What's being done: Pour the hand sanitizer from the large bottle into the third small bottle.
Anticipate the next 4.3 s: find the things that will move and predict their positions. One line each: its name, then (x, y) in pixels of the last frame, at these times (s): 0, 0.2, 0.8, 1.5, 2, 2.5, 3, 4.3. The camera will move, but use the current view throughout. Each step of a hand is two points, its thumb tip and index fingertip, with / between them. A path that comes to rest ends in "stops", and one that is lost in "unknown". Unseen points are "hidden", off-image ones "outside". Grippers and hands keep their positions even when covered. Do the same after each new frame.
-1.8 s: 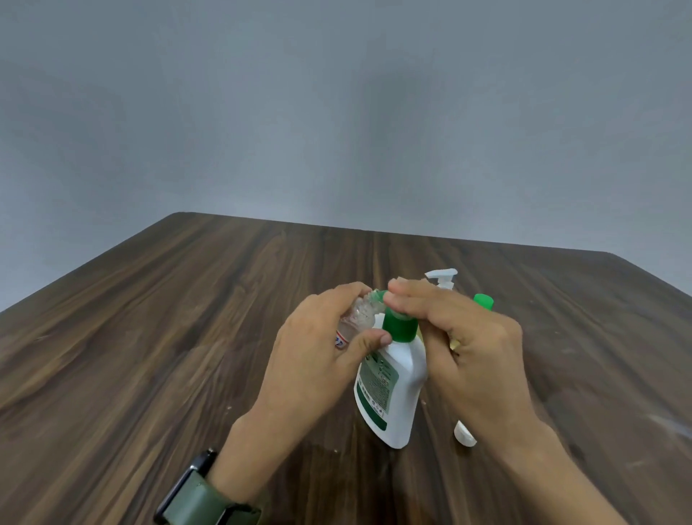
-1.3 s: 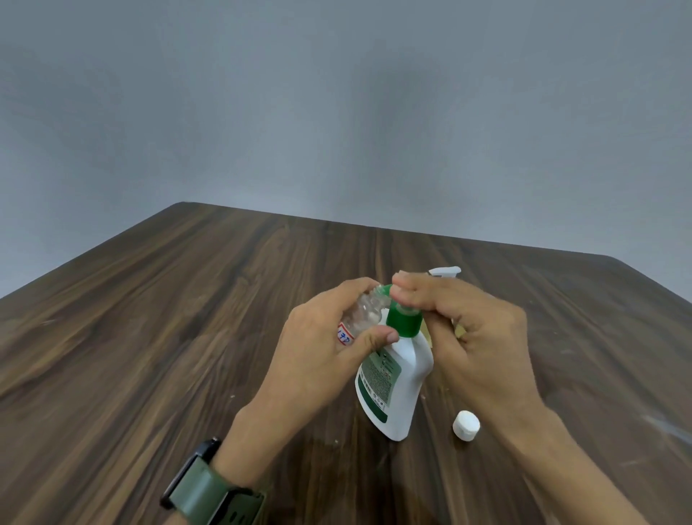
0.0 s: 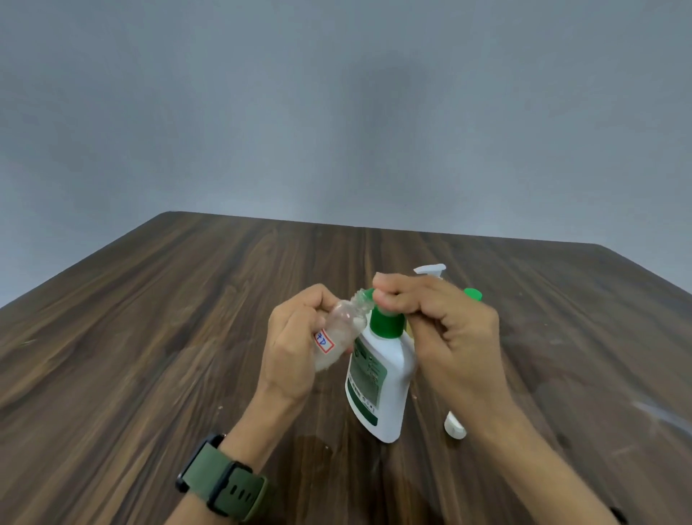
left hand: (327, 313)/(342, 323) (334, 310)/(343, 322) (332, 309)/(345, 323) (333, 313)/(345, 329) (334, 320)/(344, 333) (335, 321)/(352, 338) stops
right hand: (407, 301)/(381, 290) (410, 298)/(383, 287) (409, 301)/(384, 291) (406, 299)/(381, 292) (406, 293)/(379, 292) (369, 295)/(353, 285) (373, 292)/(361, 293) (377, 287)/(366, 282)

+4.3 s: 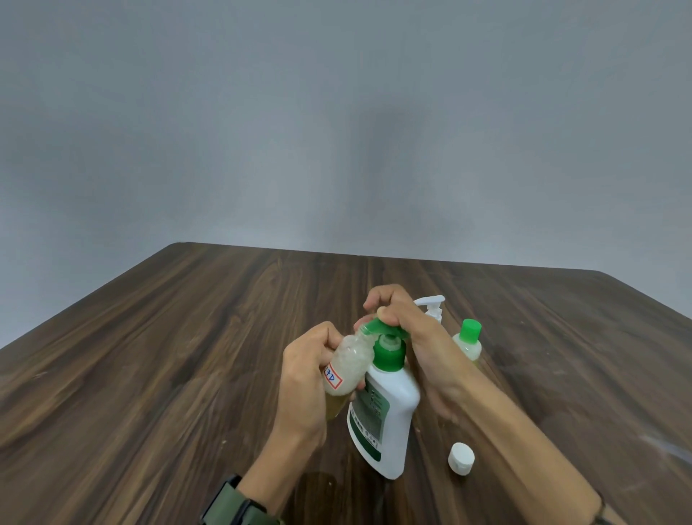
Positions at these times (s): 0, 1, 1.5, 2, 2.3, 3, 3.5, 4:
large white sanitizer bottle with green pump: (384, 407) (384, 406) (384, 405) (382, 404) (384, 404) (383, 406) (382, 410) (401, 408)
small clear bottle with red-edged sticker: (345, 370) (354, 370) (350, 375) (350, 370) (350, 367) (348, 374) (345, 374) (383, 446)
small white bottle cap: (461, 458) (461, 458) (461, 458) (461, 458) (461, 458) (461, 458) (461, 458) (469, 473)
left hand: (340, 353)/(353, 370) (359, 335)/(362, 361) (356, 336)/(360, 365) (356, 335)/(357, 364) (355, 335)/(357, 363) (353, 340)/(358, 368) (348, 339)/(357, 365) (374, 402)/(405, 418)
right hand: (377, 322)/(367, 317) (372, 316)/(359, 314) (375, 317)/(365, 325) (375, 319)/(373, 322) (371, 331)/(368, 337) (370, 323)/(373, 324) (374, 311)/(371, 316) (456, 464)/(446, 461)

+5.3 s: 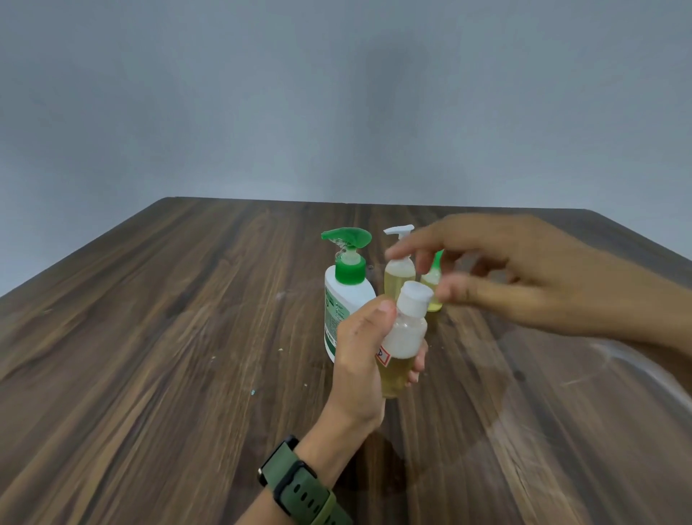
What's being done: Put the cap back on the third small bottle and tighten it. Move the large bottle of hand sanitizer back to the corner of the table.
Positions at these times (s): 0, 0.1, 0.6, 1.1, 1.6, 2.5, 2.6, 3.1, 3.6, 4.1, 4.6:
large white sanitizer bottle with green pump: (348, 301) (348, 301) (348, 301) (348, 301) (348, 301) (350, 313) (345, 304) (295, 178) stops
small clear bottle with red-edged sticker: (401, 344) (406, 346) (418, 336) (454, 321) stops
small white bottle cap: (414, 298) (419, 300) (430, 295) (460, 291) stops
left hand: (396, 305)/(426, 331) (401, 304)/(428, 330) (408, 295)/(443, 326) (416, 319)/(433, 296) (343, 320)/(362, 312) (353, 316)/(334, 288) (348, 307)/(331, 277) (291, 179)/(285, 172) (286, 176)/(284, 170) (284, 176)/(280, 169) (356, 223)/(355, 209)
right hand: (416, 274)/(396, 270) (397, 299)/(422, 305) (418, 299)/(414, 297) (449, 293)/(445, 283) (445, 290)/(441, 261) (354, 326)/(368, 285) (348, 318)/(361, 281) (300, 182)/(309, 170) (297, 174)/(303, 168) (295, 174)/(306, 166) (365, 183)/(360, 186)

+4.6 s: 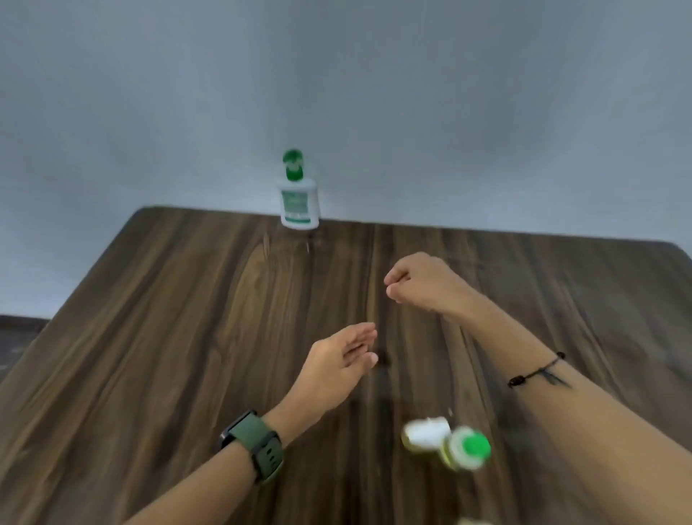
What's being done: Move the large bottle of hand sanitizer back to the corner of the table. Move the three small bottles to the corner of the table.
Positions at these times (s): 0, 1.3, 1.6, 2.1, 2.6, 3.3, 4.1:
small clear bottle with white pump: (424, 435) (355, 207) (346, 208) (345, 210) (339, 207) stops
small clear bottle with green cap: (464, 448) (464, 448) (464, 448) (464, 448) (464, 448) (453, 420) (378, 215)
left hand: (373, 359)/(373, 323) (352, 178)/(355, 181) (345, 181)/(347, 178) (336, 186)/(331, 175) (393, 345)/(393, 316) (447, 418)/(460, 398) (368, 216)/(373, 194)
right hand: (388, 289)/(381, 285) (360, 174)/(353, 172) (352, 178)/(347, 175) (351, 179)/(354, 170) (416, 312)/(411, 306) (460, 408)/(449, 396) (382, 195)/(379, 194)

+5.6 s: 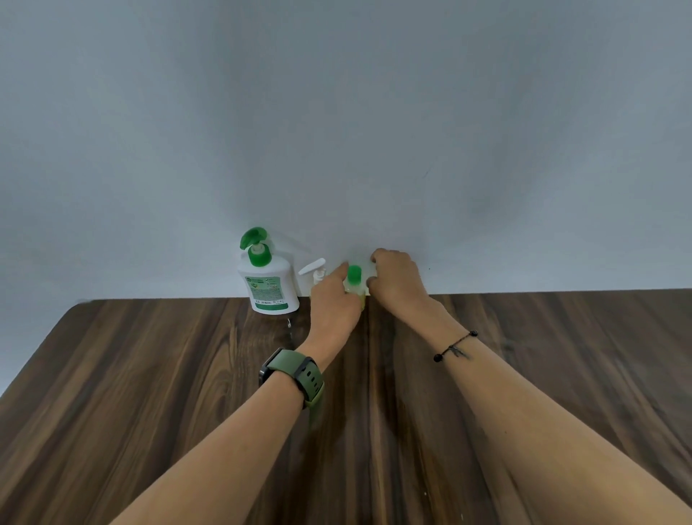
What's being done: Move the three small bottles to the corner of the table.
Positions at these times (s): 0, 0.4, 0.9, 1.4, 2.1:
small clear bottle with red-edged sticker: outside outside outside (440, 401) (390, 294)
small white bottle cap: outside outside outside (451, 381) (392, 274)
left hand: (349, 294)/(351, 262) outside outside (429, 380)/(442, 367) (377, 296)/(391, 275)
right hand: (374, 278)/(373, 263) outside outside (442, 381)/(439, 374) (394, 282)/(393, 277)

